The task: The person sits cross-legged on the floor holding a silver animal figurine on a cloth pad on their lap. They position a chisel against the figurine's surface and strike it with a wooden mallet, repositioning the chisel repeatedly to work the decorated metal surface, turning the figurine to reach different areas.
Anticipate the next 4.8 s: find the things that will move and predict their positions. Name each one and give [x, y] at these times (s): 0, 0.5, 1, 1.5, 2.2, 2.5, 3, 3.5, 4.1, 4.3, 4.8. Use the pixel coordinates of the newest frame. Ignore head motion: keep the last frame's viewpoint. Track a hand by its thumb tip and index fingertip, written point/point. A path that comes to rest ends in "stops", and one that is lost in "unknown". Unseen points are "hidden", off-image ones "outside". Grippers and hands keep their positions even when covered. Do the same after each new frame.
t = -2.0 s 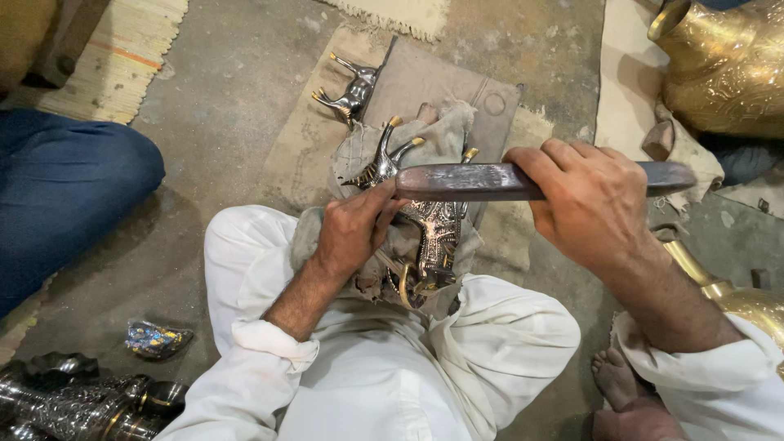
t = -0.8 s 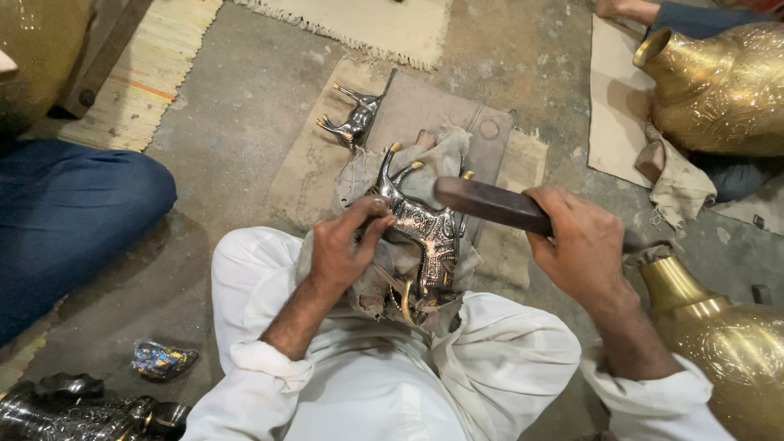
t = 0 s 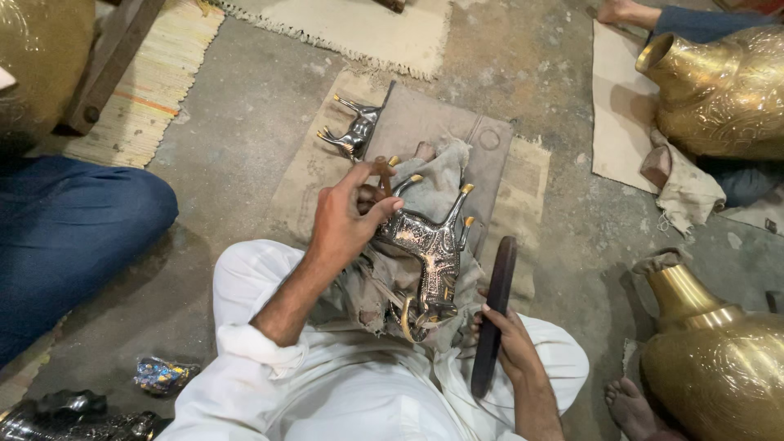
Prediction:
dark wooden mallet stick: [494, 316] [487, 374] [460, 364] stops
small chisel with brown handle: [385, 184] [339, 203] [307, 219] [326, 248] [359, 298] [377, 324] [385, 349] [358, 318] [353, 285] [355, 275] [342, 267]
large engraved silver horned animal figurine: [431, 243] [431, 243] [431, 243] [434, 245] [431, 242] [430, 245] [451, 245] [441, 250] [430, 258] stops
ragged grey cloth pad: [423, 202] [423, 202] [423, 202] [381, 251] [370, 228] stops
grey cloth strap: [387, 293] [387, 293] [387, 293] [432, 328] [390, 302] [422, 333] [429, 339] [421, 328] [411, 331] [411, 331] [392, 333]
left hand: [398, 201]/[389, 172] [352, 213]/[342, 191] [315, 217]/[319, 214] [332, 167]/[349, 159] [375, 306]/[373, 274] [375, 327]/[384, 312] [420, 357]/[401, 326] [373, 308]/[376, 294] [364, 298]/[363, 292] [368, 291]/[364, 295] [353, 287]/[354, 296]
right hand: [484, 307]/[480, 302] [462, 348]/[470, 323] [484, 286]/[481, 280] [465, 313]/[456, 334] [471, 275]/[477, 258] [395, 255]/[395, 188] [431, 241]/[472, 179] [419, 246]/[461, 184] [404, 246]/[436, 201] [417, 279]/[437, 266] [403, 346]/[415, 332]

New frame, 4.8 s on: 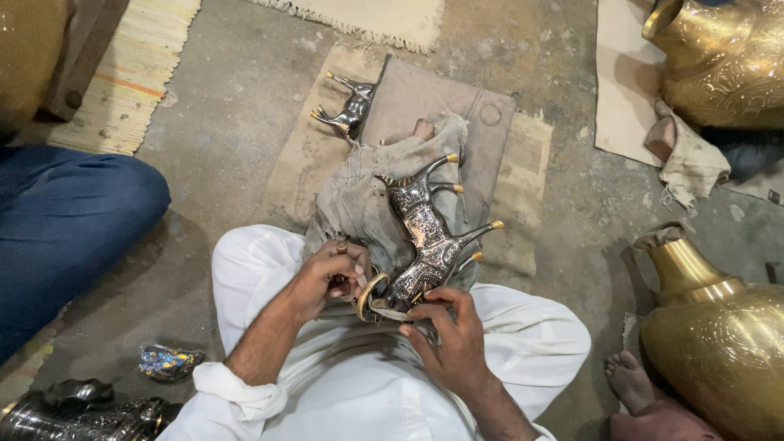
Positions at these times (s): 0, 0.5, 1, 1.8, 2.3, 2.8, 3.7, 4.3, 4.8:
small chisel with brown handle: [342, 251] [346, 259] [358, 249] [362, 288] [327, 268] [357, 216] [323, 238] [299, 254] [297, 270]
large engraved silver horned animal figurine: [429, 243] [431, 241] [429, 240] [429, 244] [405, 261] [405, 257] [405, 264] [404, 255] [395, 247]
grey cloth strap: [394, 315] [389, 314] [409, 293] [410, 216] [409, 232] [426, 235] [377, 290] [380, 277] [383, 288]
left hand: [354, 271]/[355, 280] [360, 279]/[358, 287] [370, 268]/[356, 271] [388, 298]/[368, 293] [343, 284]/[327, 275] [364, 228]/[369, 213] [304, 274]/[307, 256] [315, 270]/[319, 240] [327, 281]/[303, 218]
right hand: [405, 327]/[417, 314] [411, 336]/[415, 334] [442, 300]/[441, 297] [473, 229]/[473, 232] [461, 246]/[470, 220] [472, 248]/[468, 222] [444, 312]/[444, 306] [434, 295]/[438, 290] [455, 279]/[452, 303]

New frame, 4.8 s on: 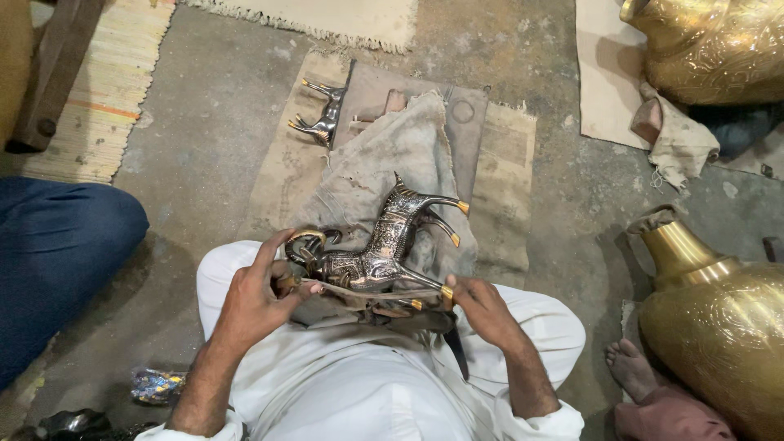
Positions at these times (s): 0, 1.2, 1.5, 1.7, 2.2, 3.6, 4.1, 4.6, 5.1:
small chisel with brown handle: [285, 283] [231, 203] hidden hidden hidden hidden hidden hidden hidden
large engraved silver horned animal figurine: [385, 251] [393, 263] [395, 264] [395, 267] [393, 269] [392, 259] stops
grey cloth strap: [374, 294] [337, 301] [351, 309] [360, 307] [370, 311] [369, 305] [370, 306] [373, 311] [376, 307]
left hand: [317, 291]/[288, 229] [247, 200]/[235, 210] [350, 219]/[352, 187] [355, 174]/[371, 177] [343, 189]/[337, 187] [332, 194]/[334, 206] [351, 183]/[360, 180] [329, 227]/[323, 229] [341, 185]/[346, 174]
right hand: [447, 279]/[447, 302] [442, 289]/[441, 297] [441, 292]/[444, 297] [439, 295]/[444, 301] [438, 298]/[443, 306] [444, 287]/[444, 287] [443, 289]/[445, 294] stops

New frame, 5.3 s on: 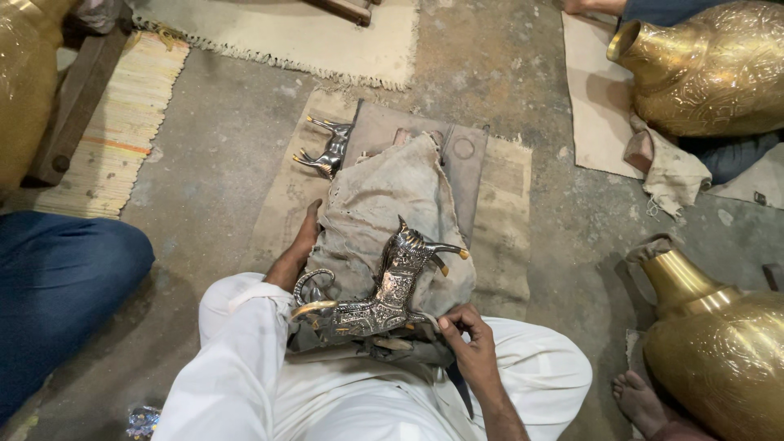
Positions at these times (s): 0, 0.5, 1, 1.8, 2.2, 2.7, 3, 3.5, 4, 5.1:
dark wooden mallet stick: [458, 383] [458, 383] [458, 383] [480, 348] [477, 350] [484, 326] [522, 292] [539, 225] [534, 216] [544, 199]
small chisel with brown handle: hidden hidden hidden [347, 228] [358, 225] [374, 217] [415, 219] [419, 229] stops
ragged grey cloth pad: [382, 228] [382, 227] [382, 230] [400, 223] stops
left hand: [325, 199]/[339, 197] [336, 218]/[338, 207] [340, 219]/[344, 213] [357, 228]/[355, 211] [369, 225]/[365, 212] [389, 236]/[383, 209] [422, 237]/[410, 213] [426, 240]/[417, 218] stops
right hand: [441, 323]/[443, 328] [440, 321]/[444, 327] [462, 319]/[455, 315] [478, 340]/[469, 332] [461, 343]/[465, 332] [482, 335]/[473, 324] [504, 306]/[499, 293] [507, 224]/[527, 214] [524, 216]/[527, 200] [524, 208]/[543, 201]

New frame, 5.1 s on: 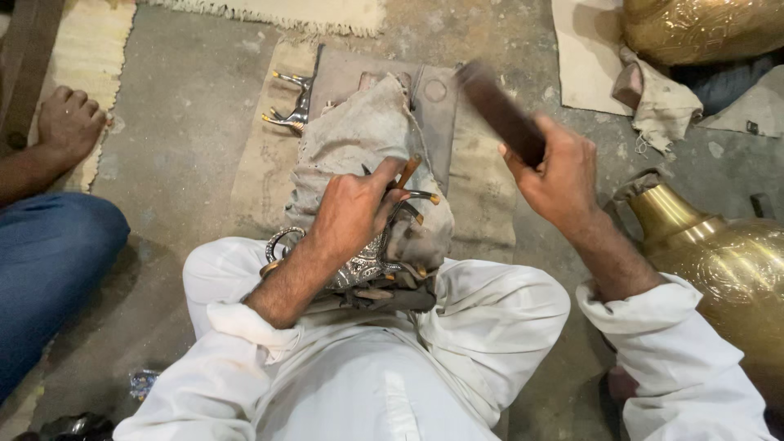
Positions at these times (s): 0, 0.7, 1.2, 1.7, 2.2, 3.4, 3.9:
dark wooden mallet stick: [519, 132] [511, 150] [524, 128] [534, 129] [508, 165] [520, 157] [543, 149]
left hand: [403, 192]/[396, 171] [406, 193]/[395, 174] [406, 193]/[400, 168] [407, 196]/[399, 171] [405, 195]/[398, 176] [405, 203]/[404, 174] [392, 206]/[408, 178]
right hand: [506, 151]/[525, 142] [505, 155]/[510, 142] [505, 149]/[522, 137] [503, 154]/[521, 148] [508, 172]/[508, 155] [501, 173]/[519, 160] [508, 171]/[524, 165]

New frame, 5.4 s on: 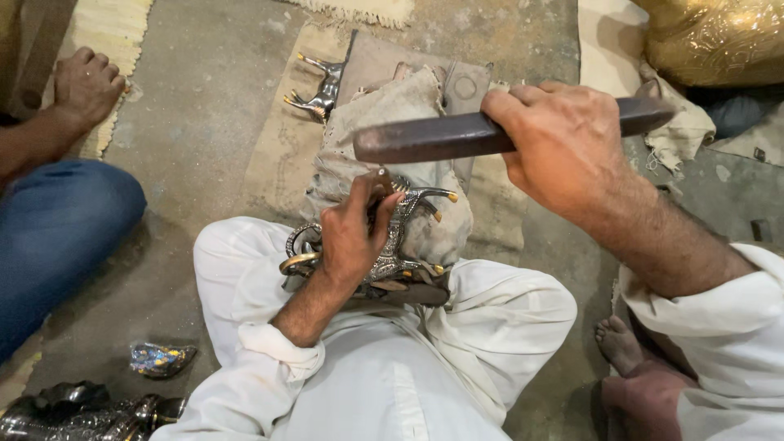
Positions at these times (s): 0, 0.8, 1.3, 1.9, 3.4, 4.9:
dark wooden mallet stick: [514, 130] [540, 132] [535, 136] [520, 132] [518, 153] [540, 179]
small chisel with brown handle: [382, 184] [391, 182] [395, 186] [399, 183] [400, 187] [403, 189]
left hand: [397, 193]/[381, 178] [400, 196]/[387, 176] [402, 199]/[390, 175] [403, 200]/[392, 174] [385, 206]/[394, 176] [398, 206]/[406, 183]
right hand: [507, 136]/[499, 114] [532, 145]/[521, 124] [534, 147]/[522, 125] [523, 144]/[525, 117] [524, 162]/[524, 139] [533, 187]/[525, 160]

